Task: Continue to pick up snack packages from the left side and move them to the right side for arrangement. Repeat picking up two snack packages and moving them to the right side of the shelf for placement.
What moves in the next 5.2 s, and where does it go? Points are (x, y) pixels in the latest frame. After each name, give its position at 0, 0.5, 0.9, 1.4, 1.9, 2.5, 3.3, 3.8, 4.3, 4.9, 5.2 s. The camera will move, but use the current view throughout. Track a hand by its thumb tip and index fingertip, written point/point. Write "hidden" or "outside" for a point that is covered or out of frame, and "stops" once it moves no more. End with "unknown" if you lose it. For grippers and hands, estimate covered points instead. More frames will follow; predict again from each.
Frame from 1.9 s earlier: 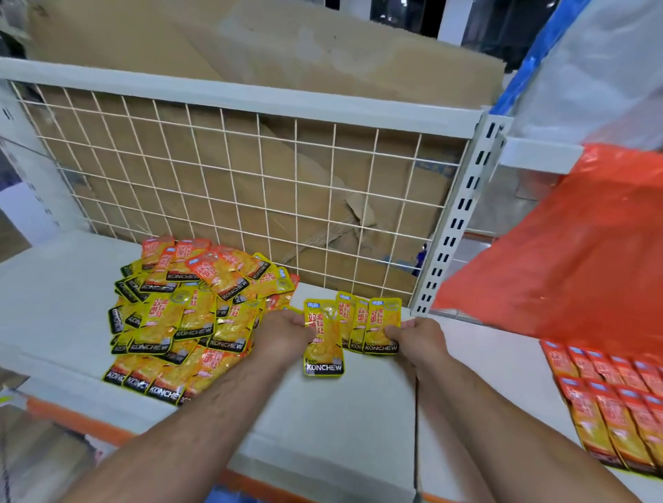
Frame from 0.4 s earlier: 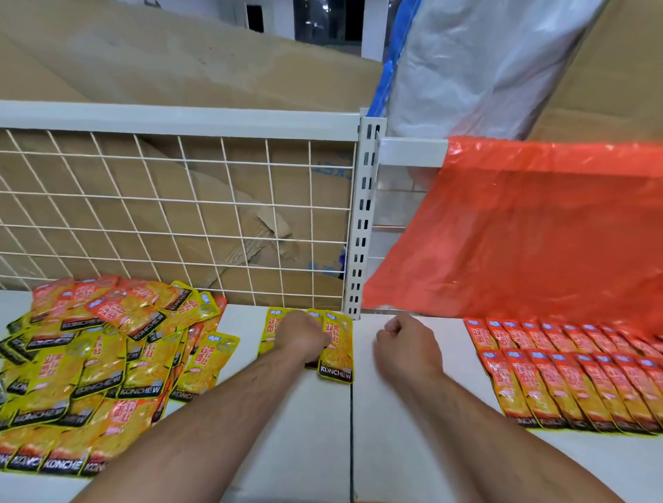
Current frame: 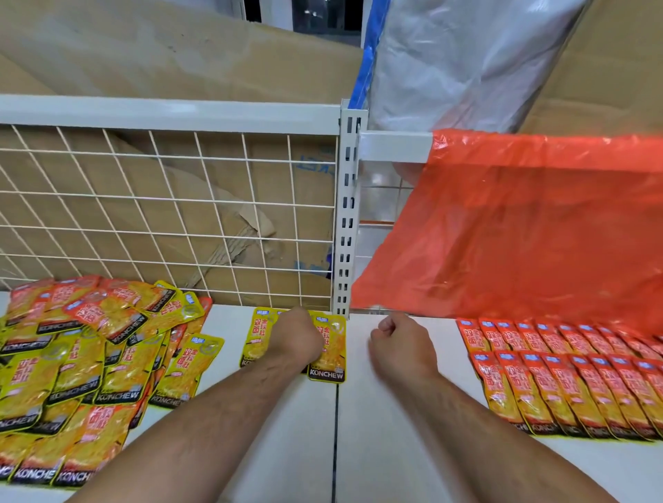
yellow KONCHEW snack packet: (187, 369) (187, 369) (187, 369) (165, 373) (177, 389) (257, 364) (342, 346) (349, 340) stops
yellow KONCHEW snack packet: (127, 368) (127, 368) (137, 365) (148, 361) (146, 375) (220, 363) (296, 361) (338, 353) (364, 348) (368, 347) (371, 347)
left hand: (312, 338)/(309, 337) (292, 338)/(280, 327) (171, 393)/(162, 384) (132, 397)/(120, 386) (127, 384)/(119, 367) (196, 364)/(198, 363) (278, 367)/(278, 370) (320, 353)/(320, 356) (347, 346)/(345, 348) (350, 344)/(350, 343) (341, 341)/(337, 337)
right hand: (381, 332)/(383, 334) (332, 330)/(333, 320) (222, 361)/(225, 346) (167, 374)/(205, 346) (172, 394)/(203, 385) (268, 366)/(277, 372) (352, 348)/(361, 356) (376, 339)/(382, 344) (414, 341)/(419, 348) (417, 344)/(422, 350) (402, 342)/(406, 349)

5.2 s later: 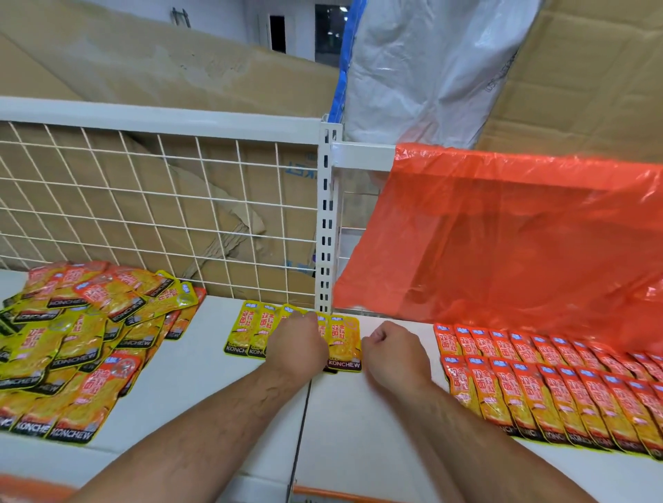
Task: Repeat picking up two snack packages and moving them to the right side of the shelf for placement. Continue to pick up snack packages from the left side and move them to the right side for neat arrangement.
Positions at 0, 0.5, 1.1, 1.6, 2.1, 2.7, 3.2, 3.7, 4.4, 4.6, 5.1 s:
yellow KONCHEW snack packet: (344, 343) (331, 337) stops
yellow KONCHEW snack packet: (82, 338) (82, 338) (82, 338) (66, 341) (72, 340) (133, 333) (273, 343) (362, 343) (362, 344) (354, 339) (354, 339)
yellow KONCHEW snack packet: (29, 355) (29, 355) (28, 350) (26, 346) (31, 362) (90, 342) (230, 346) (314, 348) (336, 345) (356, 347) (382, 348)
left hand: (314, 334)/(311, 331) (223, 361)/(219, 342) (53, 356)/(51, 340) (30, 357)/(9, 343) (8, 351)/outside (69, 338)/(61, 336) (215, 345)/(215, 336) (305, 345)/(297, 334) (327, 340)/(321, 330) (349, 340)/(345, 330) (365, 338)/(365, 338)
right hand: (369, 339)/(374, 345) (250, 356)/(256, 332) (95, 347)/(117, 331) (51, 357)/(93, 330) (55, 354)/(89, 339) (145, 335)/(138, 341) (286, 341)/(284, 352) (369, 344)/(376, 354) (374, 338)/(380, 343) (400, 332)/(398, 338) (430, 338)/(426, 335)

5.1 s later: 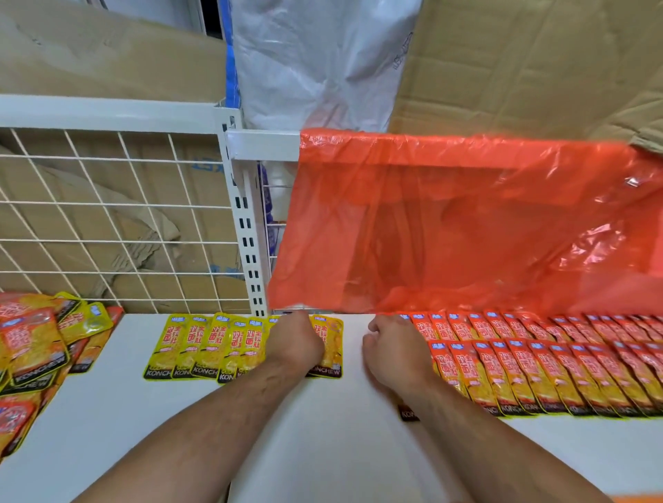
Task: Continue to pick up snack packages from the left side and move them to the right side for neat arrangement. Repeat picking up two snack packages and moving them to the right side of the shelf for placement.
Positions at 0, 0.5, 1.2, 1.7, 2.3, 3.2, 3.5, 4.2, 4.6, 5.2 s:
red KONCHEW snack packet: (34, 345) (34, 345) (34, 345) (23, 335) (38, 338) (205, 407) (353, 489) (629, 458) outside outside
red KONCHEW snack packet: outside outside outside outside outside (152, 403) (293, 474) (564, 425) (637, 400) outside
left hand: (308, 339)/(307, 338) (307, 329)/(297, 327) (60, 409)/(59, 392) outside outside (146, 422)/(127, 429) (271, 485)/(260, 491) (540, 429)/(536, 429) (608, 402)/(610, 393) outside
right hand: (372, 331)/(369, 328) (351, 330)/(350, 322) (125, 375)/(129, 356) outside/(30, 342) (31, 343)/(44, 337) (215, 420)/(228, 423) (358, 495)/outside (635, 468)/(651, 480) outside outside

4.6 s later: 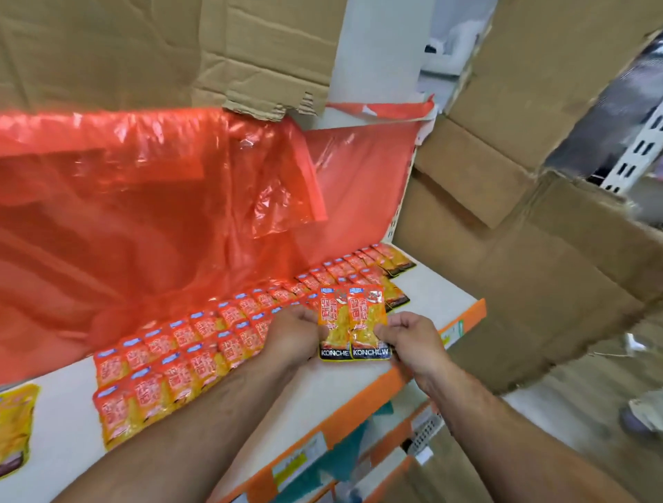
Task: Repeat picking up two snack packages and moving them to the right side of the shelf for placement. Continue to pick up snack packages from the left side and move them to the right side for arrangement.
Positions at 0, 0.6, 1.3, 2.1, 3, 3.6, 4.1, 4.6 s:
red KONCHEW snack packet: (368, 323) (433, 263) (432, 264) (418, 269) (437, 275) hidden hidden hidden
red KONCHEW snack packet: (335, 325) (404, 275) (406, 276) (408, 277) (408, 277) hidden hidden hidden
left hand: (324, 335)/(316, 329) (397, 282)/(397, 284) (393, 278)/(390, 282) (379, 280)/(371, 281) (349, 346)/(317, 321) outside unknown
right hand: (372, 326)/(383, 328) (426, 273)/(431, 269) (418, 272)/(422, 271) (411, 271)/(421, 270) (367, 340)/(350, 309) outside unknown

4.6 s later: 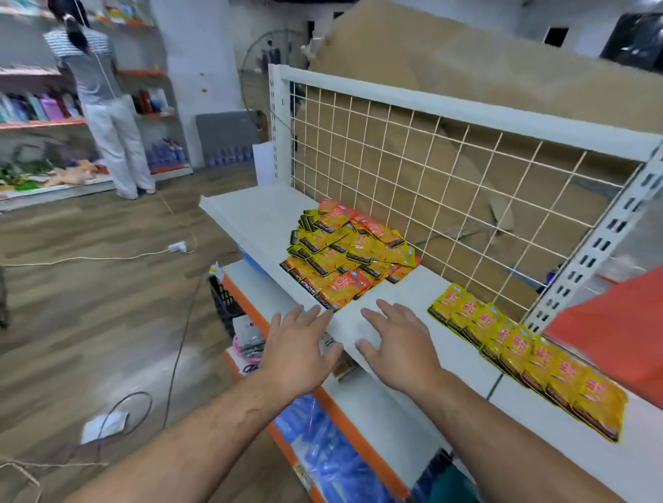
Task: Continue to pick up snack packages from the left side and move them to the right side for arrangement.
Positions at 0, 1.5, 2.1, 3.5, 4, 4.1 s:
yellow KONCHEW snack packet: (362, 247) (354, 245) (420, 284) (616, 410) (621, 414) (621, 414)
yellow KONCHEW snack packet: hidden (334, 241) (398, 276) (562, 371) (469, 331) (449, 318)
yellow KONCHEW snack packet: hidden (414, 272) (441, 294) stops
left hand: (341, 341)/(332, 306) (330, 237)/(334, 228) (392, 270)/(394, 270) (536, 365)/(542, 359) (449, 325)/(453, 320) (437, 315)/(437, 311)
right hand: (356, 337)/(361, 304) (364, 255)/(371, 251) (428, 293)/(439, 295) (649, 423)/(655, 425) (519, 326)/(523, 338) (498, 308)/(499, 320)

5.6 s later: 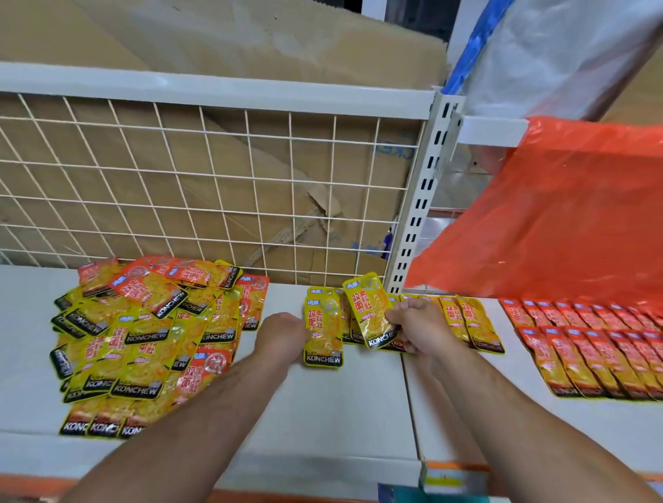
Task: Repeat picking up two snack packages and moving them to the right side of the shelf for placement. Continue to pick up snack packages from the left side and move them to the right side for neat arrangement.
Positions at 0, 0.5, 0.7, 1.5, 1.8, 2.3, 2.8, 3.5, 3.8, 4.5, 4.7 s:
yellow KONCHEW snack packet: (323, 330) (321, 343) (320, 343) (314, 338) (315, 338) (314, 331) (314, 331) (314, 331) (314, 331) (314, 331) hidden
yellow KONCHEW snack packet: (370, 309) (366, 335) (357, 337) (344, 338) (346, 339) (344, 339) (341, 338) (341, 338) (341, 338) (341, 338) hidden
yellow KONCHEW snack packet: hidden hidden hidden hidden hidden hidden hidden (115, 346) (93, 338) (210, 343) (277, 347)
yellow KONCHEW snack packet: hidden hidden hidden hidden hidden hidden hidden (160, 359) (177, 340) (253, 347) (317, 353)
left hand: (301, 332)/(300, 330) (302, 335)/(296, 337) (302, 331)/(294, 335) (298, 330)/(294, 336) (300, 330)/(294, 335) (278, 357)/(272, 342) (163, 383)/(161, 375) (111, 344)/(99, 334) (69, 323)/(76, 308) (196, 334)/(194, 322) (264, 340)/(259, 330)
right hand: (388, 316)/(398, 315) (382, 337)/(389, 334) (372, 342)/(380, 341) (358, 337)/(368, 351) (363, 343)/(369, 351) (319, 345)/(321, 339) (223, 356)/(226, 345) (144, 362)/(186, 337) (177, 336)/(186, 344) (261, 349)/(270, 357) (322, 354)/(342, 360)

